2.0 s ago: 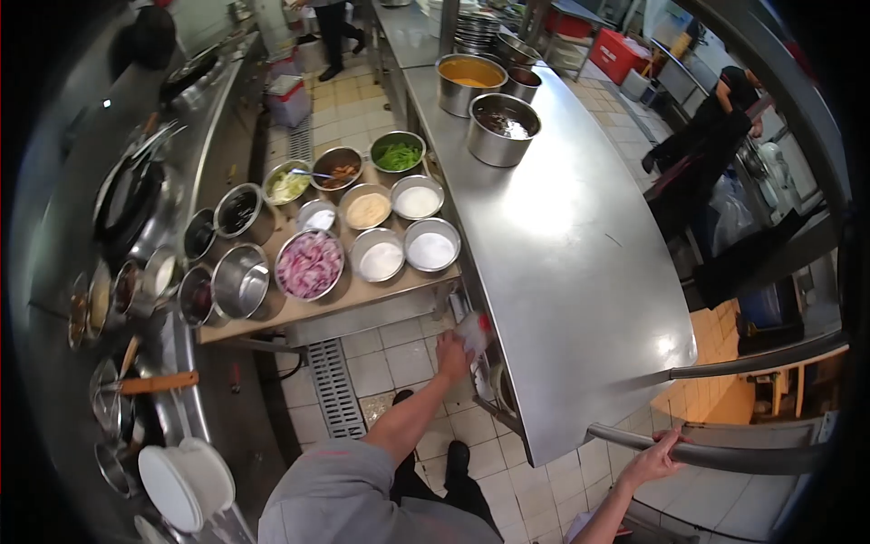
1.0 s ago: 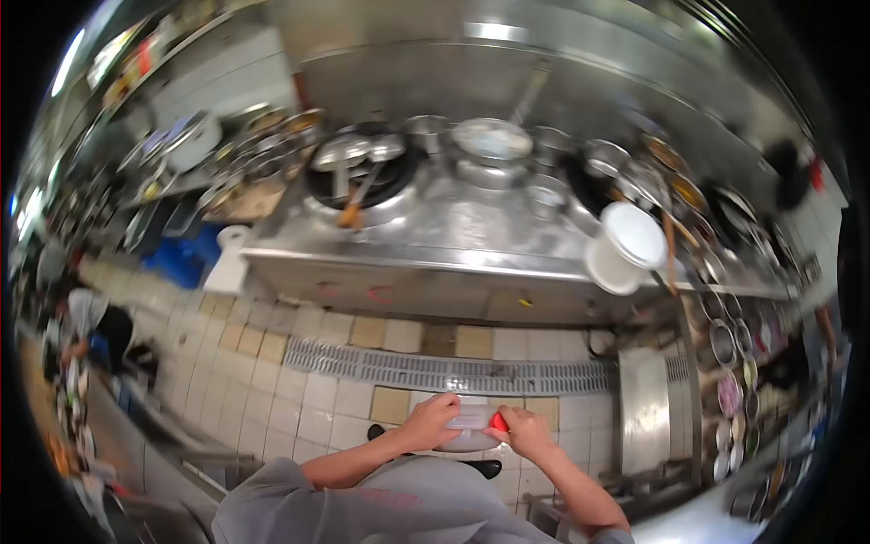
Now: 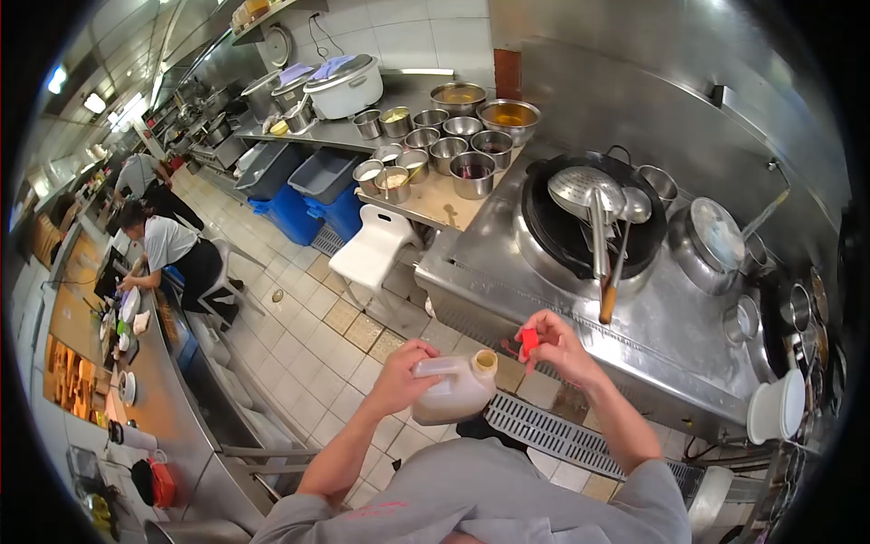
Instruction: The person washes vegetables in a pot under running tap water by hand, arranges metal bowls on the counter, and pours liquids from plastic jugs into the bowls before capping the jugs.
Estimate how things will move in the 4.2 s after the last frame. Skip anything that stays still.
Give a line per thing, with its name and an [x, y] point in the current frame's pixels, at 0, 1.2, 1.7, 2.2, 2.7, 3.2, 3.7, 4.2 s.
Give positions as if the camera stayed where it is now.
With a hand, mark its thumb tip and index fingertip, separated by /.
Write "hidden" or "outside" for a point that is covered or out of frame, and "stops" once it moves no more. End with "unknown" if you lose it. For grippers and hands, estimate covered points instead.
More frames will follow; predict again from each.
translucent plastic sauce jug: [450, 389] [490, 111] [486, 111] [469, 97] [460, 94] [460, 92] [460, 94] [475, 99]
red jug cap: [529, 341] [489, 240] [482, 157] hidden hidden hidden hidden hidden
left hand: [440, 378]/[437, 365] [468, 115]/[465, 115] [466, 120]/[469, 121] [462, 117]/[464, 115] [460, 115]/[466, 114] [461, 114]/[468, 111] [461, 120]/[466, 119] [464, 120]/[467, 120]
right hand: [532, 353]/[528, 331] [500, 233]/[495, 234] [487, 146]/[489, 150] [468, 76]/[484, 86] [452, 77]/[468, 81] [448, 73]/[468, 76] [449, 74]/[466, 78] [463, 74]/[482, 74]

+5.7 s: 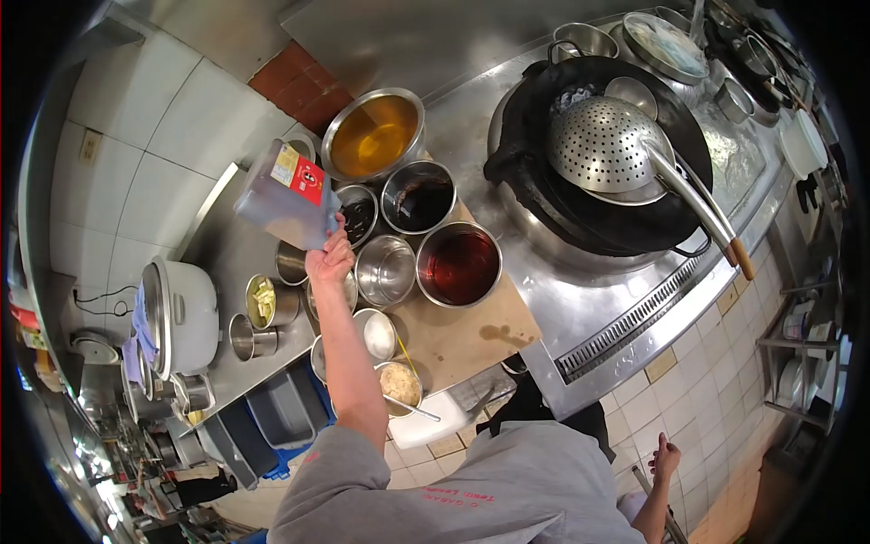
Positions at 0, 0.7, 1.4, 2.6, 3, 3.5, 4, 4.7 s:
translucent plastic sauce jug: [287, 194] [290, 203] [245, 180] [288, 190] [285, 185] [295, 175] [344, 175] [299, 180]
left hand: [326, 228]/[337, 215] [327, 233]/[336, 223] [292, 212]/[303, 197] [323, 223]/[333, 214] [321, 222]/[334, 213] [313, 217]/[327, 213] [310, 220]/[316, 221] [317, 221]/[334, 219]

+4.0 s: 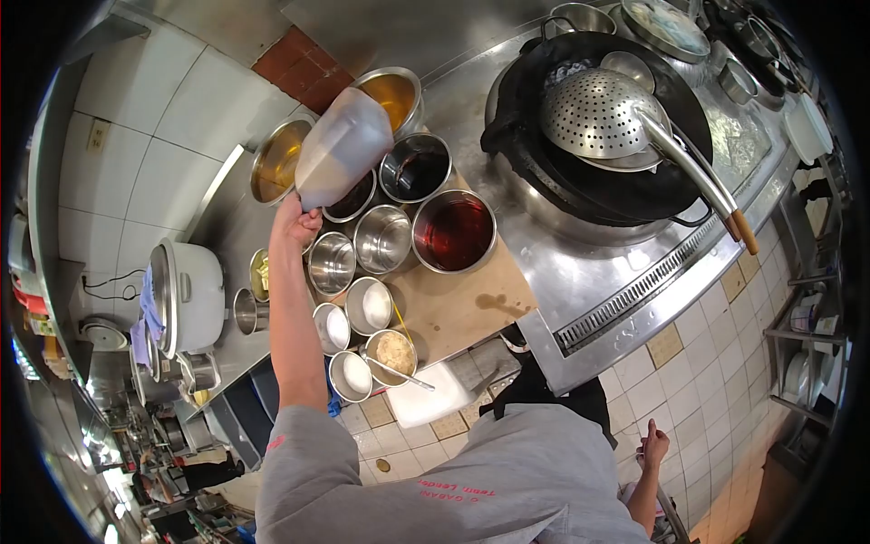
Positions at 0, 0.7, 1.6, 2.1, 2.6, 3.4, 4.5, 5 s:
translucent plastic sauce jug: [341, 147] [298, 152] [333, 146] [346, 161] [296, 185] [785, 443] [827, 347] [831, 316]
red jug cap: hidden hidden hidden hidden hidden [787, 437] hidden [835, 336]
left hand: [309, 190]/[315, 190] [316, 191]/[332, 188] [307, 188]/[313, 190] [296, 181]/[296, 186] [252, 180]/[248, 187] [777, 438]/[795, 433] [831, 340]/[835, 334] [834, 313]/[836, 305]
right hand: [653, 420]/[647, 432] [653, 419]/[647, 433] [651, 418]/[644, 433] [648, 418]/[642, 432] [662, 416]/[650, 426] [796, 433]/[796, 415] unknown

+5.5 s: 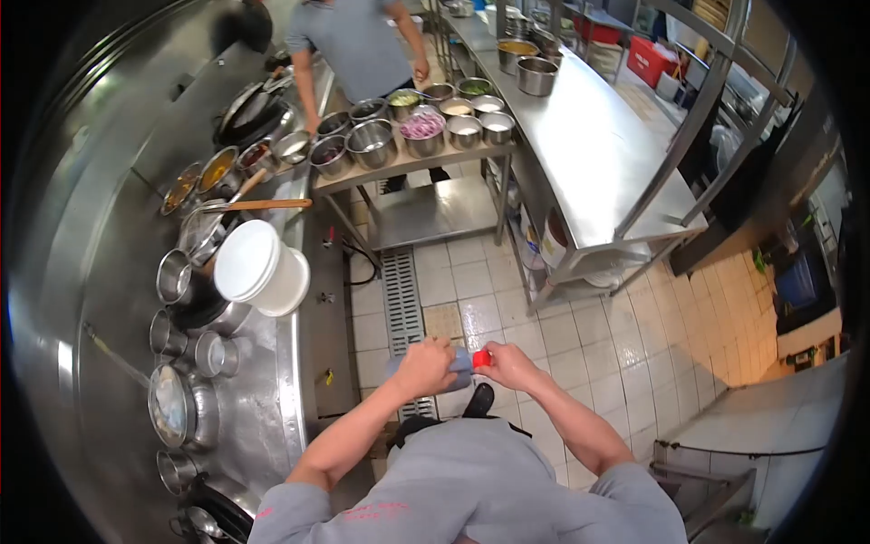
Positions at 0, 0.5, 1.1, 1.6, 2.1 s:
translucent plastic sauce jug: [440, 370] [469, 282] [485, 208] [499, 178] [488, 181]
red jug cap: [481, 359] [499, 274] [512, 211] [525, 187] [512, 185]
left hand: [451, 375]/[444, 362] [467, 281]/[465, 271] [485, 204]/[492, 202] [494, 178]/[499, 174] [485, 181]/[492, 178]
right hand: [477, 370]/[487, 355] [494, 282]/[498, 275] [508, 216]/[512, 204] [518, 182]/[529, 193] [510, 187]/[515, 184]

